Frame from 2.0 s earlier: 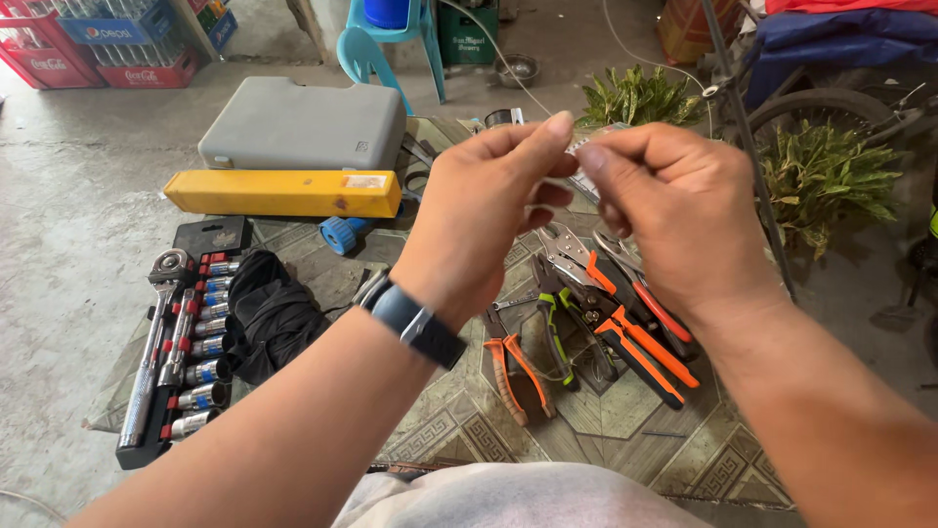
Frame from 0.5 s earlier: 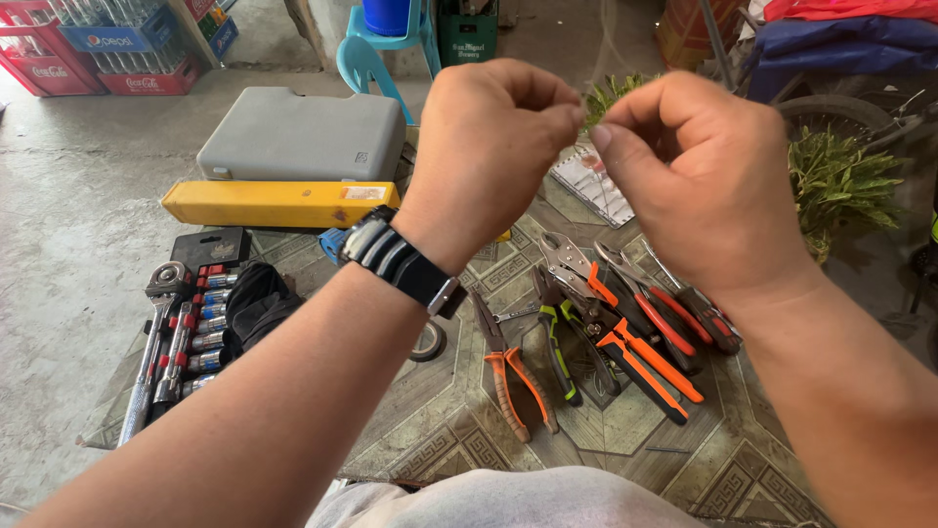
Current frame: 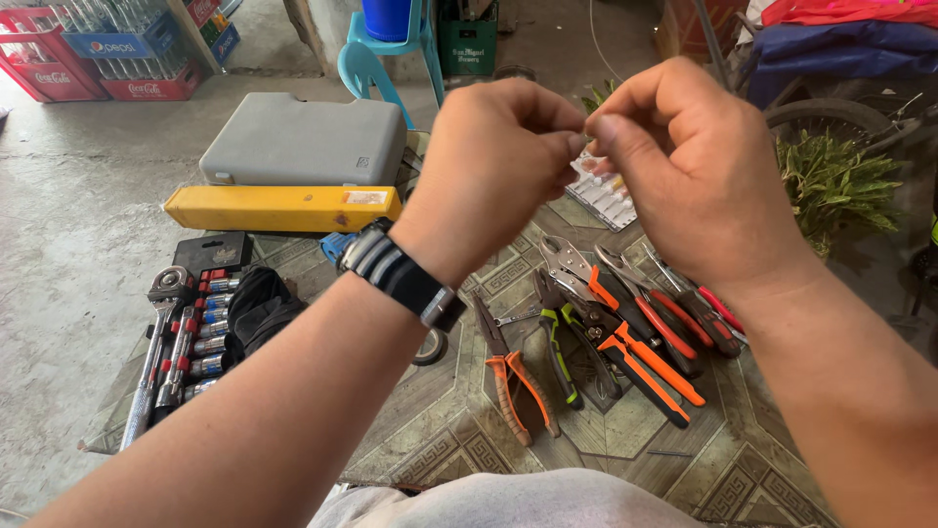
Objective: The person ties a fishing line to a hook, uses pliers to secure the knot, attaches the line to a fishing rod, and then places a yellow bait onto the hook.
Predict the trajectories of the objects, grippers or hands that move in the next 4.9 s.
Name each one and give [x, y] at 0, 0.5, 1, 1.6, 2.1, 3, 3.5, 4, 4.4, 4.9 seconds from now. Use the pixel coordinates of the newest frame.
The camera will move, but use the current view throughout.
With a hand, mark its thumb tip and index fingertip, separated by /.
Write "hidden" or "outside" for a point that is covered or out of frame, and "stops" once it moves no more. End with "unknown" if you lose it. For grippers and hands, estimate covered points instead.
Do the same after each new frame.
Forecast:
thin clear fishing line: [588, 133] [566, 141] [585, 130] [584, 150] [592, 147] [602, 134] [606, 146] [604, 146] [602, 145] [603, 133]
left hand: [575, 134]/[572, 134] [563, 106]/[552, 102] [579, 137]/[572, 118] [571, 142]/[567, 132] [579, 145]/[571, 130] [595, 139]/[595, 119] [595, 144]/[597, 119] [591, 145]/[591, 119] [586, 134]/[587, 114] [592, 131]/[585, 90]
right hand: [601, 122]/[609, 118] [573, 151]/[584, 141] [595, 141]/[591, 135] [598, 146]/[600, 141] [611, 150]/[610, 139] [618, 144]/[605, 132] [622, 153]/[616, 137] [622, 154]/[611, 155] [611, 160]/[601, 151] [613, 141]/[604, 150]

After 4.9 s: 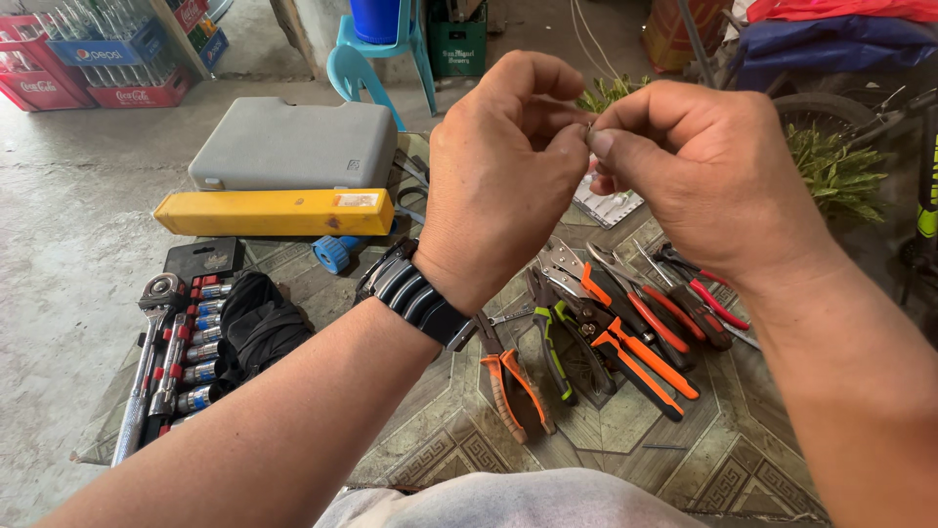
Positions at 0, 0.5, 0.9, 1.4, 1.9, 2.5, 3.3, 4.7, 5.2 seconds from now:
thin clear fishing line: [589, 129] [605, 127] [601, 124] [611, 124] [610, 116] [611, 116] [609, 118] [594, 141] [602, 144]
left hand: [578, 127]/[570, 86] [598, 130]/[583, 75] [599, 116]/[588, 64] [602, 111]/[594, 74] [580, 103]/[581, 83] [577, 110]/[582, 93] [586, 106]/[587, 117] [570, 115]/[580, 125] [568, 109]/[577, 136]
right hand: [600, 137]/[591, 146] [615, 126]/[604, 130] [614, 122]/[604, 130] [607, 121]/[604, 141] [624, 124]/[610, 134] [635, 112]/[624, 120] [628, 113]/[617, 125] [616, 150]/[613, 143] [631, 156]/[631, 148]

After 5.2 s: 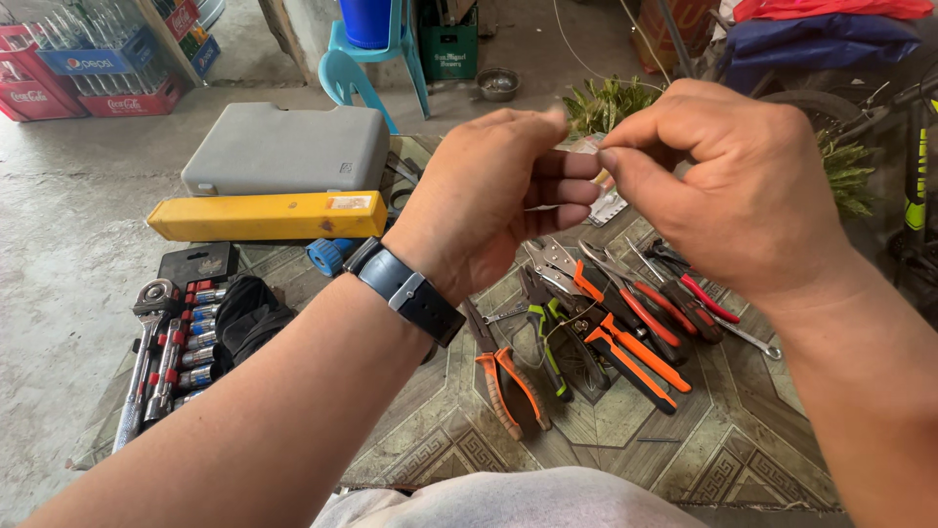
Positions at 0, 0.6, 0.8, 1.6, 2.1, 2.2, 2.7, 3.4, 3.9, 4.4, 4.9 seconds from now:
thin clear fishing line: [586, 144] [618, 144] [619, 133] [637, 119] [635, 103] [636, 100] [641, 102] [614, 129] [605, 110] [572, 98] [574, 109]
left hand: [552, 109]/[562, 136] [593, 145]/[584, 132] [583, 134]/[589, 129] [590, 114]/[598, 116] [582, 90]/[595, 71] [577, 92]/[596, 84] [606, 145]/[629, 145] [590, 122]/[609, 129] [608, 90]/[618, 115] [568, 82]/[588, 94] [521, 37]/[547, 38]
right hand: [614, 154]/[614, 147] [639, 143]/[641, 134] [652, 124]/[658, 122] [690, 98]/[699, 100] [698, 89]/[708, 94] [701, 84]/[707, 90] [669, 75]/[675, 66] [636, 121]/[634, 111] [617, 155]/[617, 141] [594, 158]/[593, 148] [600, 151]/[602, 159]

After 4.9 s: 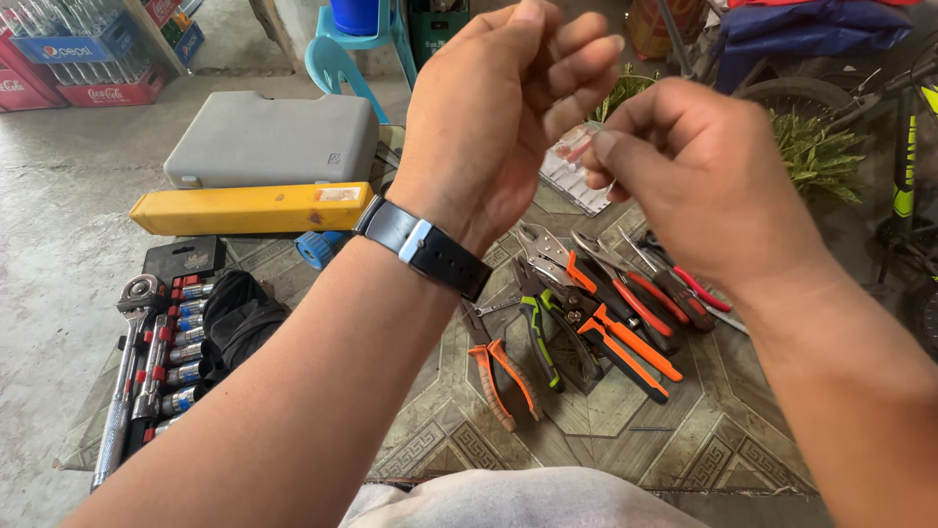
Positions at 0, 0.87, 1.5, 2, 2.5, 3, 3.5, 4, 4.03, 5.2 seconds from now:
thin clear fishing line: [575, 95] [624, 124] [505, 149] [501, 154] [497, 156] [485, 158] [467, 166] [457, 156] stops
green and black pliers: [544, 317] [544, 317] [544, 317] [544, 317] [544, 317] [544, 317] [544, 317] [544, 317] [544, 317] [594, 232]
red-handled pliers: [627, 282] [627, 282] [627, 282] [627, 282] [627, 282] [639, 271] [632, 276] [637, 258] [638, 259] hidden
dark-handled screwdriver: [677, 293] [677, 293] [677, 293] [677, 293] [677, 293] [689, 276] [668, 294] [645, 314] stops
left hand: [521, 20]/[548, 22] [610, 124]/[598, 129] [512, 150]/[511, 156] [496, 154]/[488, 162] [495, 155]/[489, 164] [482, 156]/[479, 165] [463, 165]/[463, 172] [455, 157]/[455, 160] [454, 154]/[454, 158] [444, 158]/[444, 164]
right hand: [600, 139]/[602, 148] [653, 116]/[648, 123] [683, 318]/[691, 308] [690, 306]/[699, 290] [692, 303]/[697, 287] [647, 300]/[656, 278] [636, 315]/[648, 268] [652, 287]/[673, 280] [650, 289]/[675, 283] [616, 284]/[616, 273]

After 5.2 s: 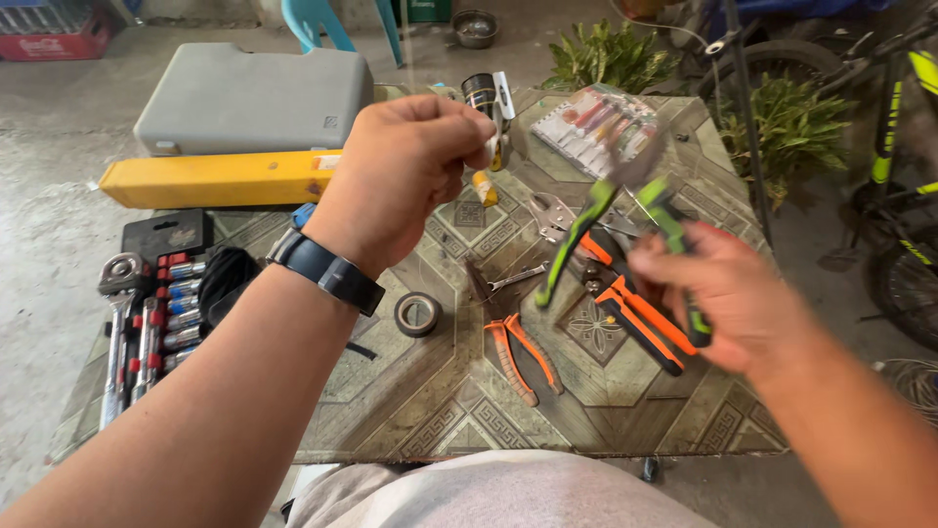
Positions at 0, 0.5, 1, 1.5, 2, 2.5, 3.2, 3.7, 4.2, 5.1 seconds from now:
thin clear fishing line: [491, 129] [515, 139] [490, 135] [518, 142] [509, 153] [515, 156] [524, 178] [529, 170] [525, 175] [508, 156]
green and black pliers: [627, 205] [662, 121] [653, 167] [623, 176] [619, 184] [623, 189] [636, 211] [645, 210] [649, 216] [619, 214]
left hand: [481, 126]/[481, 133] [533, 145]/[539, 145] [485, 136]/[475, 140] [513, 158]/[502, 163] [495, 175]/[492, 170] [503, 178]/[499, 173] [506, 185]/[509, 186] [526, 186]/[518, 184] [521, 186]/[516, 185] [502, 165]/[494, 174]
right hand: [648, 259]/[648, 248] [679, 201]/[645, 175] [650, 233]/[624, 217] [666, 236]/[634, 183] [665, 233]/[645, 194] [667, 230]/[648, 197] [685, 255]/[673, 226] [703, 260]/[682, 243] [705, 266]/[682, 252] [659, 268]/[615, 241]

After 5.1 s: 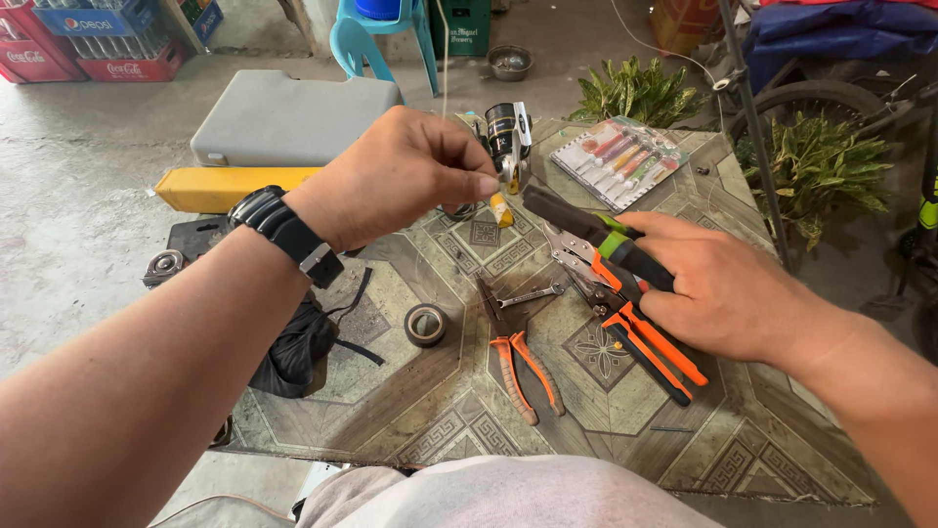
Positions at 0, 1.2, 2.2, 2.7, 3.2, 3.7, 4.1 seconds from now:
thin clear fishing line: [500, 177] [516, 196] [484, 197] [490, 185] [512, 181] [517, 210] [485, 128]
green and black pliers: [608, 238] [620, 254] [562, 323] [560, 336] stops
orange and black snips: [629, 326] [629, 326] [629, 326] [620, 317] [642, 296] [605, 221] [573, 90]
left hand: [493, 185]/[487, 194] [507, 203]/[503, 205] [471, 198]/[456, 197] [481, 190]/[478, 197] [502, 185]/[507, 186] [513, 203]/[514, 211] [509, 148]/[513, 158]
right hand: [646, 292]/[605, 264] [648, 301]/[644, 280] [563, 362]/[584, 353] [621, 356]/[643, 324] [646, 346]/[665, 336] [588, 275]/[571, 256] [561, 104]/[540, 136]

